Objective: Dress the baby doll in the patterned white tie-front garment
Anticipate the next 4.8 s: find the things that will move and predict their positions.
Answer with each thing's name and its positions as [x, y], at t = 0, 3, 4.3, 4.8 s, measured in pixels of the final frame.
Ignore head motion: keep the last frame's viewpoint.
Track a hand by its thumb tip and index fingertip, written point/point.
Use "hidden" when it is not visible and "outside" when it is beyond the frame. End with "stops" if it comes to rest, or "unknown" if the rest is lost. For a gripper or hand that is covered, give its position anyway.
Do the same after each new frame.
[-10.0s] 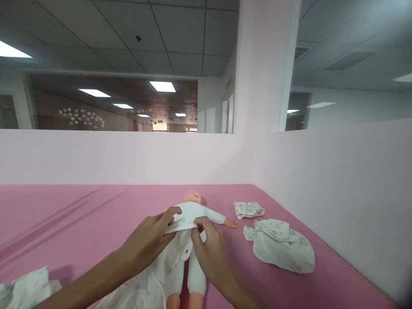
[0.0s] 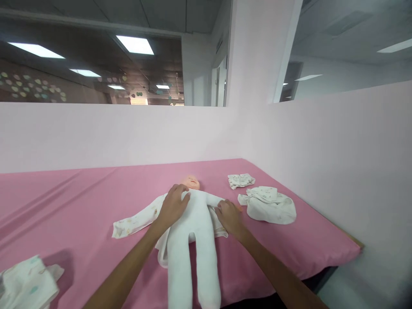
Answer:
patterned white baby top: [174, 216] [183, 222] [181, 224] [180, 221]
baby doll: [192, 225] [179, 236] stops
right hand: [218, 206]/[218, 210] [201, 241]/[195, 222] [194, 195]/[195, 199] [184, 198]/[180, 197]

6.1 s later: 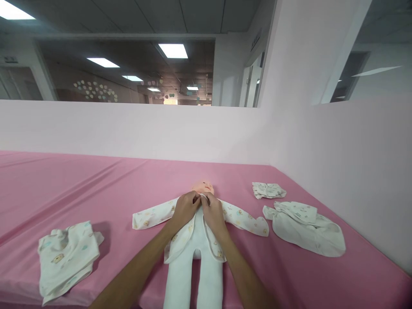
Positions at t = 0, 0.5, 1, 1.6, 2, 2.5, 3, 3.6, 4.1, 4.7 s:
left hand: [200, 197]/[198, 203] [199, 197]/[198, 203] [199, 193]/[198, 198] [189, 208]/[188, 217] [189, 206]/[194, 203] [194, 210]/[197, 213] [194, 213]/[196, 214] [195, 207]/[194, 200] stops
right hand: [204, 195]/[199, 198] [201, 200]/[194, 198] [202, 205]/[201, 201] [207, 213]/[203, 211] [209, 206]/[205, 211] [204, 207]/[199, 209] [203, 212]/[197, 206] [198, 215]/[189, 209] [197, 216]/[195, 206] [202, 214]/[197, 214]

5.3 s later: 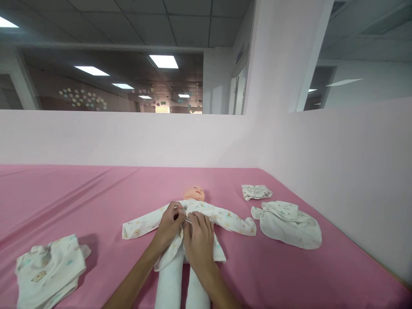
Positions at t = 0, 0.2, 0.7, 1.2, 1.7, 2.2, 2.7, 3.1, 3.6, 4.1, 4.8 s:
left hand: [186, 210]/[184, 209] [185, 217]/[184, 216] [176, 239]/[182, 240] [185, 234]/[188, 235] [186, 235]/[187, 244] [185, 235]/[185, 247] [184, 235]/[189, 239] [185, 238]/[189, 242] [186, 237]/[186, 248] [185, 234]/[186, 247] [183, 231]/[183, 243]
right hand: [191, 223]/[187, 215] [195, 226]/[191, 223] [203, 244]/[197, 245] [198, 231]/[193, 227] [194, 238]/[188, 230] [194, 237]/[188, 231] [195, 233]/[189, 232] [195, 234]/[188, 231] [193, 240]/[186, 231] [191, 241]/[186, 230] [188, 245]/[180, 230]

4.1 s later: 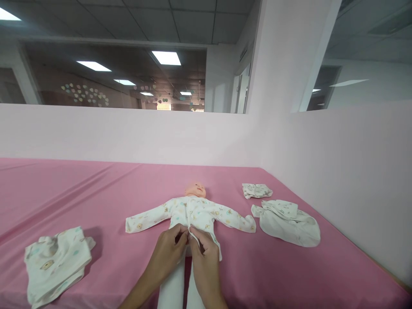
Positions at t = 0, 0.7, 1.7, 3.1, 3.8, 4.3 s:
left hand: [188, 229]/[188, 241] [186, 226]/[185, 237] [181, 226]/[178, 229] [184, 233]/[183, 232] [183, 230]/[185, 224] [183, 230]/[185, 225]
right hand: [193, 236]/[188, 225] [190, 239]/[182, 224] [185, 247]/[174, 241] [193, 233]/[185, 232] [189, 230]/[187, 235] [190, 235]/[185, 239]

